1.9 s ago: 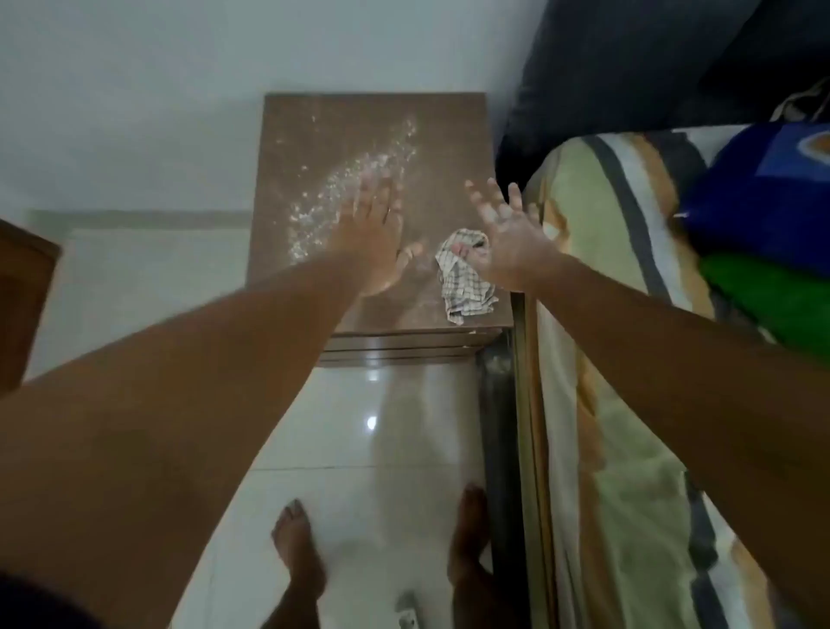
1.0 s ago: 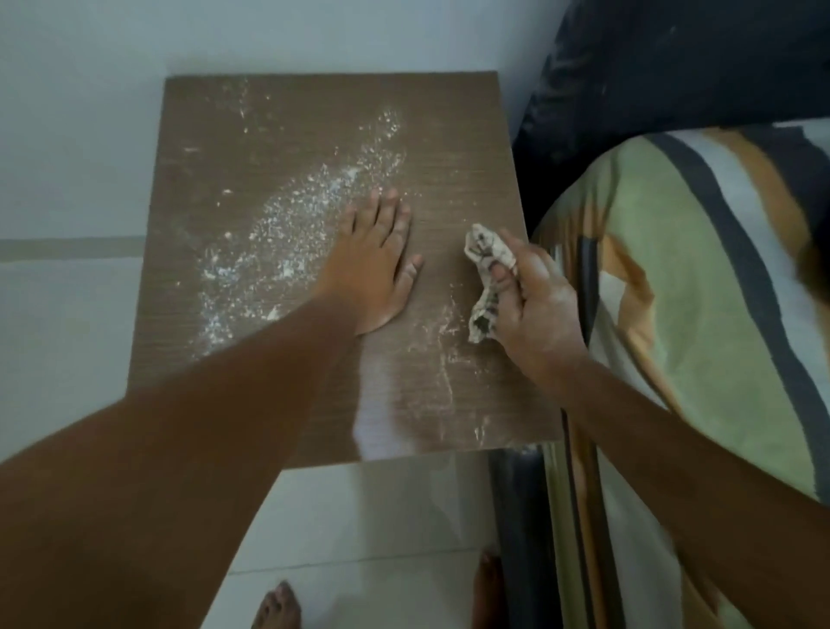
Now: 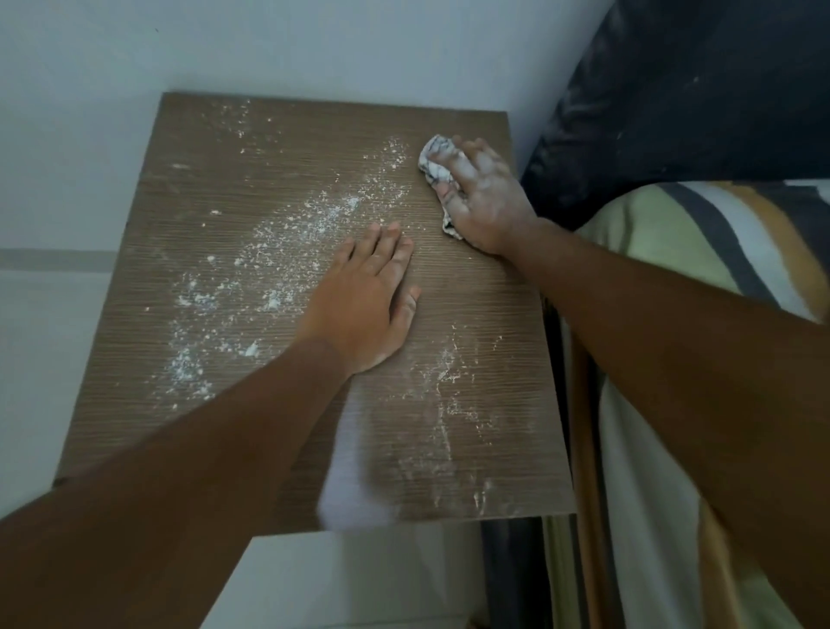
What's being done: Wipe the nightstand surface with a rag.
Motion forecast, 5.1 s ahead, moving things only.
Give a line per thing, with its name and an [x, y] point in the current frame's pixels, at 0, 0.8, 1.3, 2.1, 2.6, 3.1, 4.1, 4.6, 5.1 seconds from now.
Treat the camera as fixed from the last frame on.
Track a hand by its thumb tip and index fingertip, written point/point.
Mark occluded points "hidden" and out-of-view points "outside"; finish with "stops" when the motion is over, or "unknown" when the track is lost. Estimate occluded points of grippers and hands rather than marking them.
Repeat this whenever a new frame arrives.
white checkered rag: [441, 175] [448, 426] [457, 534] [434, 142] [363, 125] [356, 258] [380, 536] [333, 297] [352, 117]
left hand: [414, 286]/[404, 235] [404, 297]/[404, 250] [404, 295]/[404, 249] [327, 225]/[326, 188] [326, 226]/[324, 187] [324, 229]/[326, 190] [318, 242]/[326, 196] [274, 217]/[285, 172] [272, 208]/[276, 163]
right hand: [442, 186]/[436, 157] [457, 436]/[438, 396] [482, 546]/[448, 510] [456, 125]/[453, 106] [374, 146]/[376, 121] [376, 277]/[360, 252] [416, 579]/[374, 543] [371, 274]/[362, 250] [358, 125]/[381, 101]

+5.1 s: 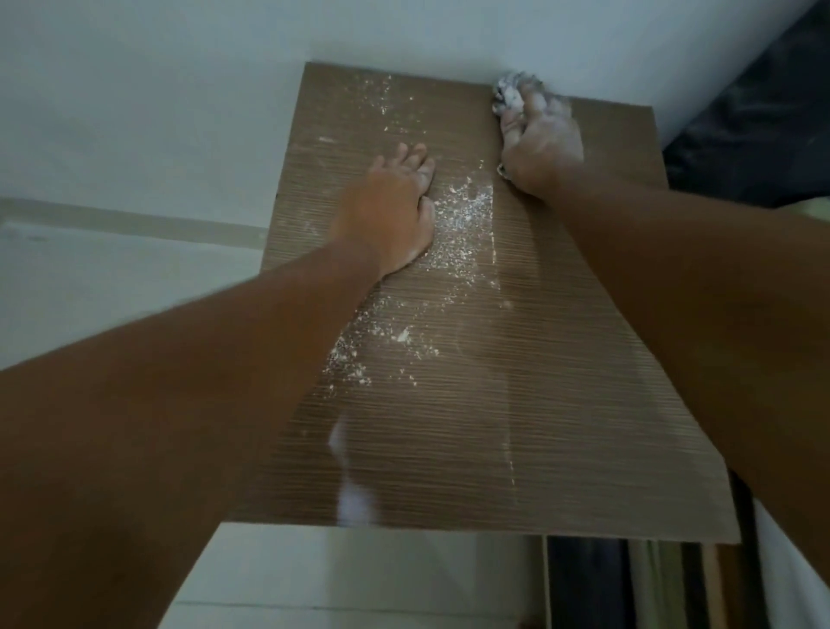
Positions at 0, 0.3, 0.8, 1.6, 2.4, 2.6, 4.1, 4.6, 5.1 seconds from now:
white checkered rag: [514, 101] [448, 118] [457, 273] [450, 502] [479, 190] [468, 96] [376, 394] [343, 520] [309, 392]
left hand: [422, 191]/[427, 144] [418, 192]/[421, 145] [416, 200]/[420, 153] [417, 202]/[421, 157] [368, 182]/[363, 136] [366, 181]/[364, 133] [359, 185]/[363, 143] [358, 184]/[362, 142] [327, 169]/[325, 130]
right hand: [508, 110]/[528, 86] [455, 137]/[447, 113] [470, 298]/[448, 269] [485, 523]/[443, 491] [499, 183]/[493, 149] [479, 78]/[483, 56] [388, 427]/[369, 389] [372, 542]/[341, 499] [345, 408]/[331, 354]

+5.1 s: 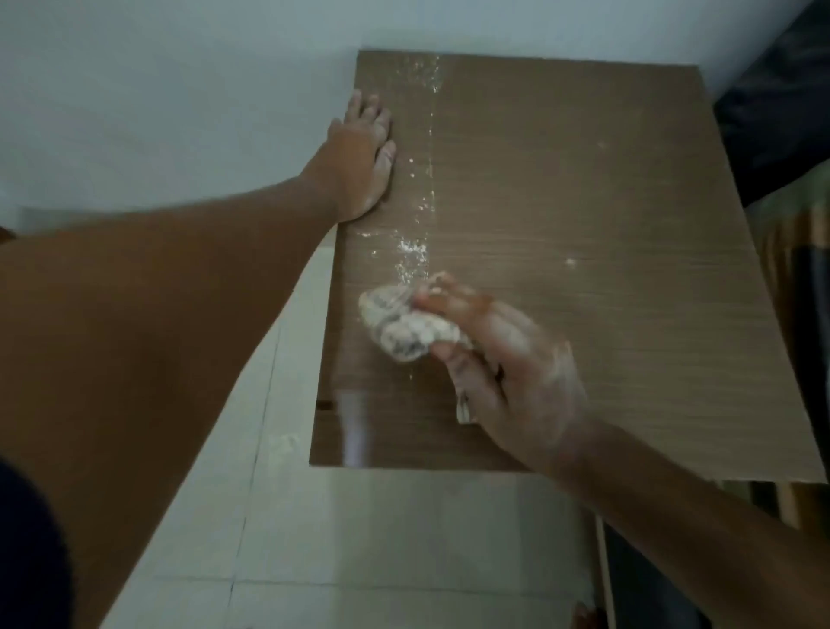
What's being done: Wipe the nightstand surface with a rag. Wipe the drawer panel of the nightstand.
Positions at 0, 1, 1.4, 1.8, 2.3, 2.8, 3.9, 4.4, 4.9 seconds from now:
white checkered rag: [412, 328] [356, 70] [375, 135] [386, 187] [385, 266] [384, 351] [367, 514] [441, 505] [321, 498]
tall wooden drawer: [495, 477] [495, 477] [495, 477] [495, 477] [495, 477] [495, 477] [495, 477] [504, 490] [506, 506]
left hand: [388, 145]/[382, 110] [373, 128]/[353, 97] [352, 119]/[345, 94] [364, 157]/[377, 151] [357, 241]/[367, 226] [353, 328]/[373, 306] [322, 494]/[327, 471] [342, 458]/[333, 449] [333, 480]/[333, 464]
right hand: [447, 340]/[428, 294] [370, 76]/[360, 54] [392, 144]/[373, 116] [387, 184]/[375, 158] [389, 262]/[372, 232] [386, 350]/[365, 312] [399, 511]/[367, 502] [469, 520]/[468, 501] [339, 507]/[320, 481]

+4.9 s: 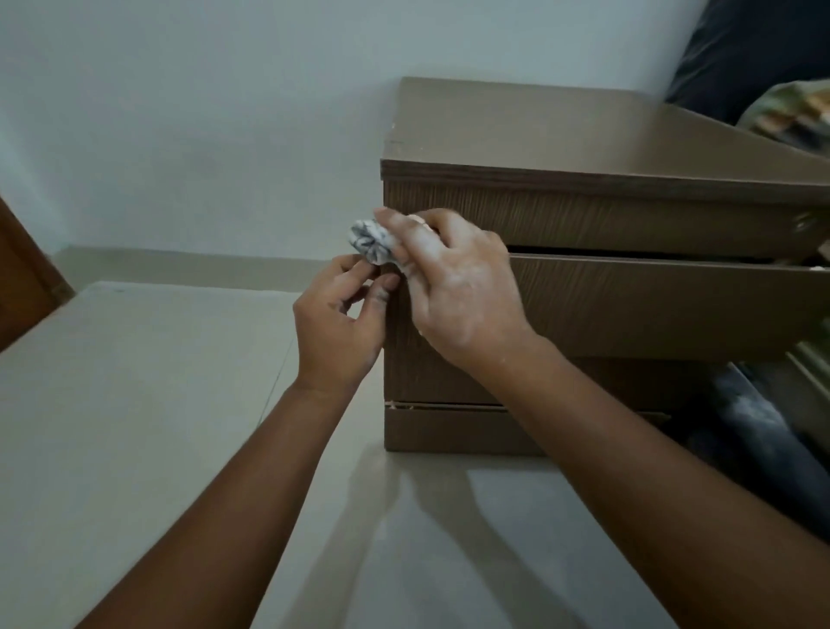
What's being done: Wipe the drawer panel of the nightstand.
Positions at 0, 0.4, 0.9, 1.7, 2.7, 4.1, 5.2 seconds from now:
white checkered rag: [380, 241] [466, 244] [676, 252] outside [482, 277] [605, 294] [506, 355]
tall wooden drawer: [590, 307] [590, 306] [588, 307] [579, 293] stops
left hand: [385, 276]/[387, 250] [387, 274]/[372, 233] [382, 272]/[388, 240] [394, 262]/[385, 225] [386, 298]/[370, 249] [389, 354]/[388, 339] [388, 375]/[379, 342]
right hand: [400, 255]/[384, 207] [481, 263]/[470, 229] [700, 267]/[695, 242] outside [483, 295]/[461, 266] [612, 310]/[638, 272] [512, 367]/[515, 344]

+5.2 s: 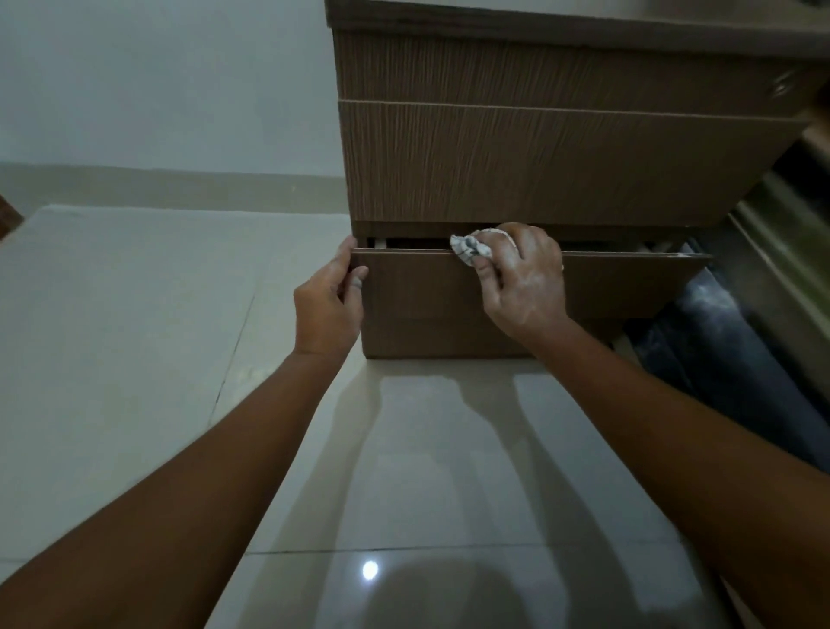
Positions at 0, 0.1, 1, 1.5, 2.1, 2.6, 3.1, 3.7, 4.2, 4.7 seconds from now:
white checkered rag: [475, 246] [523, 246] [717, 236] [426, 240] [423, 267] [560, 260] [660, 254] [516, 292] [445, 295] [367, 323]
left hand: [357, 270]/[346, 237] [359, 271]/[344, 237] [357, 275]/[339, 221] [352, 268]/[335, 218] [359, 286]/[351, 224] [363, 290]/[355, 227] [364, 292]/[347, 231] [360, 337]/[360, 312] [360, 327]/[358, 314] [349, 346]/[353, 352]
right hand: [480, 258]/[485, 236] [530, 255]/[532, 239] [744, 242]/[752, 228] [432, 251]/[439, 213] [436, 283]/[400, 263] [551, 292]/[561, 243] [644, 284]/[696, 272] [515, 310]/[533, 281] [456, 308]/[459, 278] [372, 343]/[359, 310]

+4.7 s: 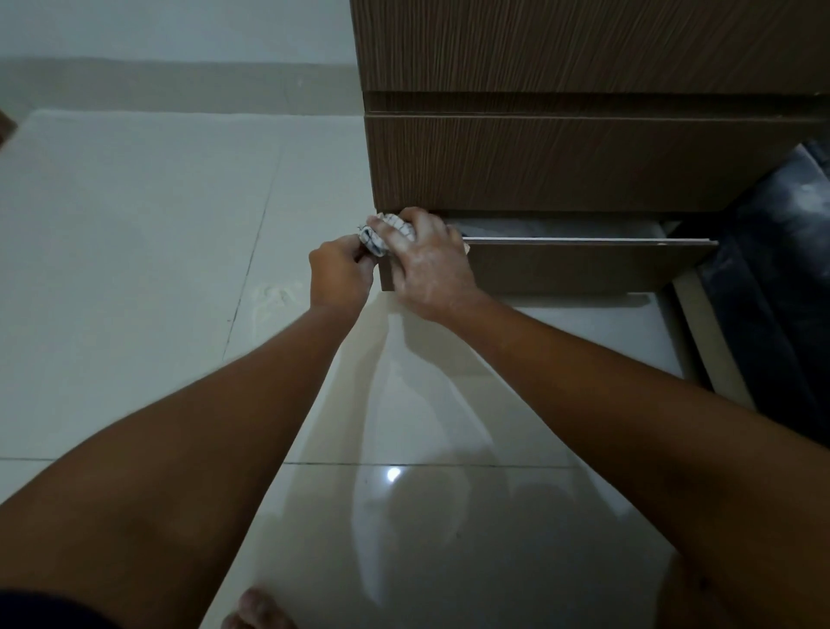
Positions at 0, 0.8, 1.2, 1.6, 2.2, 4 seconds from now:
white checkered rag: [386, 235] [548, 237] [643, 237] [729, 226] [479, 243] [679, 243]
wooden drawer: [538, 266] [531, 269] [524, 268] [529, 267] [541, 249] [507, 250]
left hand: [366, 261]/[370, 268] [384, 253]/[376, 232] [386, 254]/[380, 234] [388, 255]/[387, 240] [382, 236]/[378, 229] [384, 262]/[400, 214]
right hand: [392, 258]/[377, 219] [554, 254]/[553, 236] [648, 252]/[647, 236] [752, 233]/[751, 220] [483, 264]/[476, 234] [613, 256]/[646, 217]

